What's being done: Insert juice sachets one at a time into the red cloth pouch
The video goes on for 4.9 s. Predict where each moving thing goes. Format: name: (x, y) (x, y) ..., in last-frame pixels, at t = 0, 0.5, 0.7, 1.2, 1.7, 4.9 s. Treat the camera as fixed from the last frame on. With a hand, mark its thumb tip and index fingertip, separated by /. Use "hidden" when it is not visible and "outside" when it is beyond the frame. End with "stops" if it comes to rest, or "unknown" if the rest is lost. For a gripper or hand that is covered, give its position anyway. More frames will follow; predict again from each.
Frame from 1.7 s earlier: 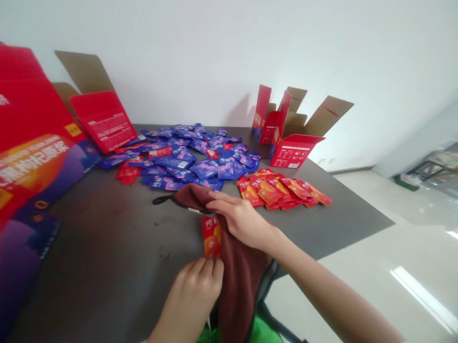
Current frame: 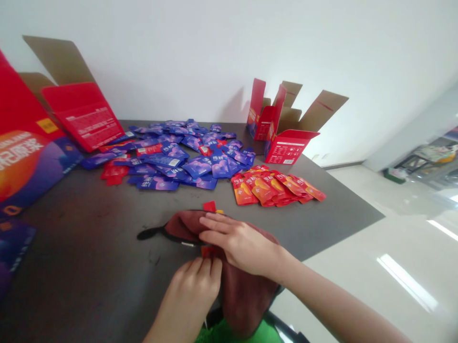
reddish-brown cloth with black trim: (236, 262) (231, 242) (240, 237) (400, 295) (412, 289) hidden
red-orange juice sachet: (210, 238) (207, 232) (199, 236) (285, 157) (279, 179) (279, 184)
left hand: (199, 272)/(214, 267) (197, 273)/(217, 262) (167, 278)/(192, 259) (295, 168)/(285, 171) (293, 198)/(287, 190) (208, 142)/(203, 142)
right hand: (217, 245)/(200, 241) (210, 205)/(197, 204) (251, 195)/(235, 181) (419, 294)/(445, 281) (426, 298)/(445, 282) unknown

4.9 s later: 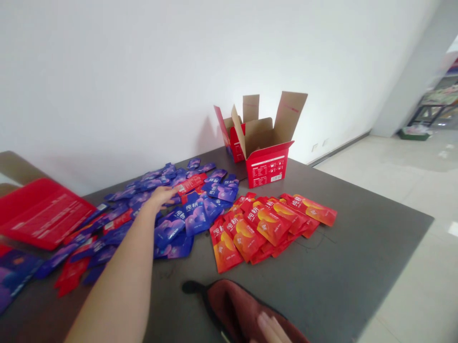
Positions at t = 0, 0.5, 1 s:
red-orange juice sachet: (189, 184) (193, 182) (94, 181)
left hand: (179, 189)/(176, 190) (191, 187)/(188, 183) (65, 195)/(77, 197)

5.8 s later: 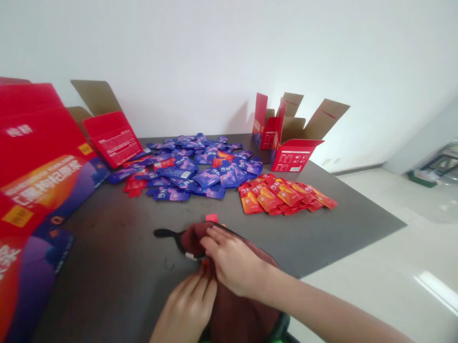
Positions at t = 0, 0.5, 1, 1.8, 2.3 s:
reddish-brown cloth with black trim: (235, 291) (227, 265) (233, 281) (235, 273) (238, 286)
red-orange juice sachet: (208, 257) (205, 246) (209, 254) (209, 252) (214, 245)
left hand: (195, 293)/(213, 280) (199, 289)/(217, 279) (199, 292)/(218, 278) (204, 290)/(218, 277) (199, 290)/(217, 280)
right hand: (211, 251)/(201, 242) (203, 220)/(201, 222) (206, 263)/(201, 262) (207, 254)/(201, 254) (211, 260)/(202, 259)

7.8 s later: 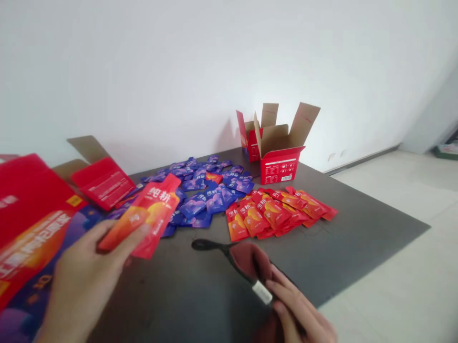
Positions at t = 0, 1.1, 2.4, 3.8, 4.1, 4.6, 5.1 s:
reddish-brown cloth with black trim: (259, 281) outside outside (209, 302) outside (207, 307) (215, 321)
red-orange juice sachet: (143, 219) (175, 285) (182, 293) (179, 285) (185, 285) (179, 284) (181, 290)
left hand: (145, 223)/(131, 226) (168, 331)/(183, 308) outside/(185, 316) (168, 341)/(186, 319) (169, 342)/(188, 319) outside/(186, 321) outside/(188, 319)
right hand: (276, 299)/(265, 284) (171, 297)/(172, 297) (175, 303)/(164, 292) (186, 248)/(179, 252) (189, 309)/(171, 301) (186, 249)/(176, 253) (186, 284)/(174, 283)

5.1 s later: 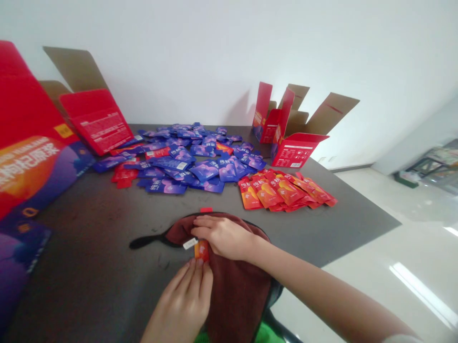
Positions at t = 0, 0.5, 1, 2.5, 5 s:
reddish-brown cloth with black trim: (233, 272) (238, 285) (230, 257) (403, 324) hidden
red-orange juice sachet: (203, 243) (206, 240) (201, 239) (283, 165) (285, 189)
left hand: (193, 288)/(207, 268) (191, 285)/(206, 270) (197, 282)/(209, 267) (304, 182)/(288, 182) (229, 149)/(228, 145)
right hand: (204, 240)/(191, 237) (210, 248)/(191, 240) (203, 217)/(190, 217) (444, 317)/(454, 298) unknown

